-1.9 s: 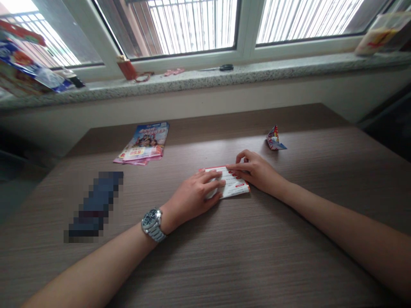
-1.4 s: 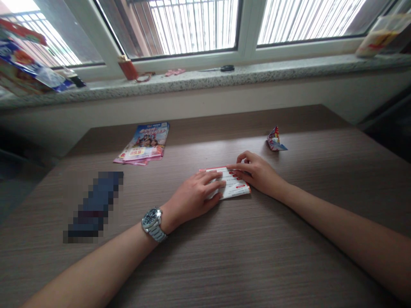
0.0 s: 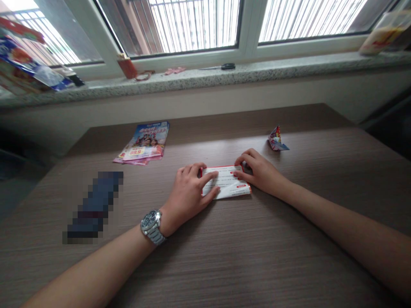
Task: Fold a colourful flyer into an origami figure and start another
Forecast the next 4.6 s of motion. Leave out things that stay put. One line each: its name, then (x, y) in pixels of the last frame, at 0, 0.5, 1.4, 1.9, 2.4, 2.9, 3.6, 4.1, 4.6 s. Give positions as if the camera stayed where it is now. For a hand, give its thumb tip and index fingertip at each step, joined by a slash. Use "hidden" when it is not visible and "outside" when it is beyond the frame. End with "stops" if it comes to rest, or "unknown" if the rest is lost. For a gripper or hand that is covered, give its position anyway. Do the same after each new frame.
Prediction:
left hand: (218, 188)/(218, 175) (218, 188)/(218, 175) (218, 188)/(217, 175) (218, 188)/(218, 176) (218, 190)/(223, 174) (222, 193)/(225, 177) (224, 195)/(226, 178) stops

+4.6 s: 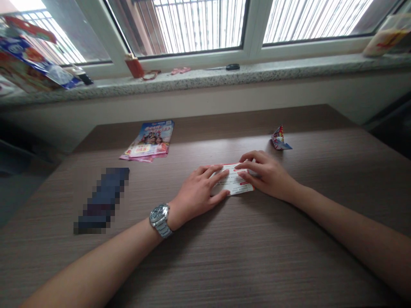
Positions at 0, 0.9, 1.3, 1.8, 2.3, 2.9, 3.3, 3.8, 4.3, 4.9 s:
left hand: (229, 192)/(231, 173) (229, 192)/(231, 173) (229, 193)/(230, 172) (229, 192)/(230, 172) (222, 180)/(227, 172) (218, 185)/(226, 179) (219, 184)/(226, 176) (221, 186)/(229, 173) (221, 185)/(232, 171) (226, 193)/(230, 174)
right hand: (242, 175)/(236, 171) (257, 209)/(238, 196) (269, 204)/(251, 195) (251, 199)/(237, 184) (247, 191)/(240, 189) (246, 176)/(238, 173) (244, 189)/(233, 177) (242, 188)/(231, 179) (242, 189)/(231, 178) (246, 178)/(237, 174)

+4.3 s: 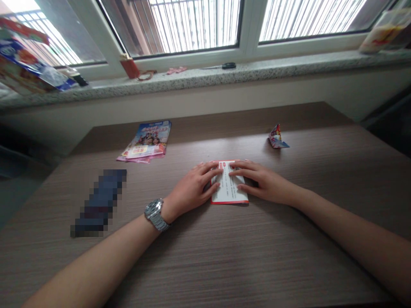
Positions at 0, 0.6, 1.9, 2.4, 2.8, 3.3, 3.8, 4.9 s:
left hand: (218, 185)/(229, 170) (224, 192)/(227, 174) stops
right hand: (239, 188)/(228, 177) (243, 177)/(235, 174) (247, 203)/(252, 200) (247, 189)/(250, 188) (244, 180)/(247, 180) (248, 201)/(251, 199) (248, 183)/(247, 183) (244, 158)/(244, 161)

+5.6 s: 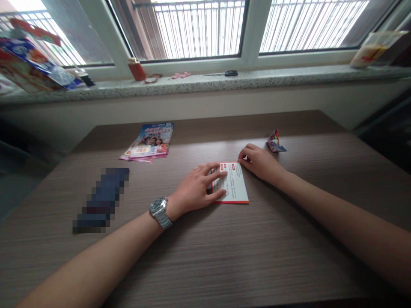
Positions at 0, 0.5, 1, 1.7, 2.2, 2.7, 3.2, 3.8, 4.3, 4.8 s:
folded red and white flyer: (230, 183) (229, 182) (229, 183) (230, 183) (227, 177) (225, 176) (224, 174) (226, 178) stops
left hand: (225, 193)/(228, 174) (225, 192)/(228, 174) (224, 193)/(230, 173) (226, 206)/(227, 193) (222, 194)/(226, 190) (225, 199)/(224, 192) (220, 185)/(223, 184) (219, 181)/(224, 170) (218, 181)/(222, 169) (219, 181)/(220, 169)
right hand: (241, 160)/(241, 162) (240, 173)/(233, 167) (241, 181)/(230, 169) (240, 181)/(230, 170) (246, 205)/(233, 187) (246, 190)/(235, 190) (244, 189)/(241, 186) (241, 183)/(243, 186) (240, 182)/(242, 176) (236, 179)/(233, 169)

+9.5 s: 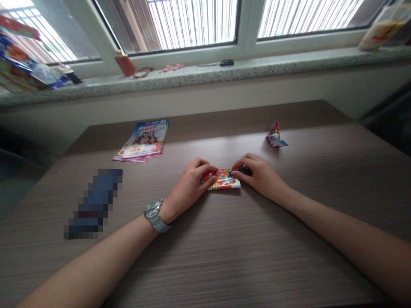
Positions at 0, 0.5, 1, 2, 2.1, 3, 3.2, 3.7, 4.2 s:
left hand: (217, 177)/(220, 172) (217, 176)/(220, 172) (217, 178)/(220, 173) (218, 179)/(222, 174) (218, 179)/(222, 175) (218, 184)/(230, 178) stops
right hand: (233, 173)/(233, 172) (232, 173)/(234, 172) (233, 172)/(235, 172) (233, 172)/(236, 171) (233, 172)/(236, 171) (233, 173)/(236, 175) (235, 170)/(233, 171) (239, 197)/(223, 191) (240, 201)/(227, 193)

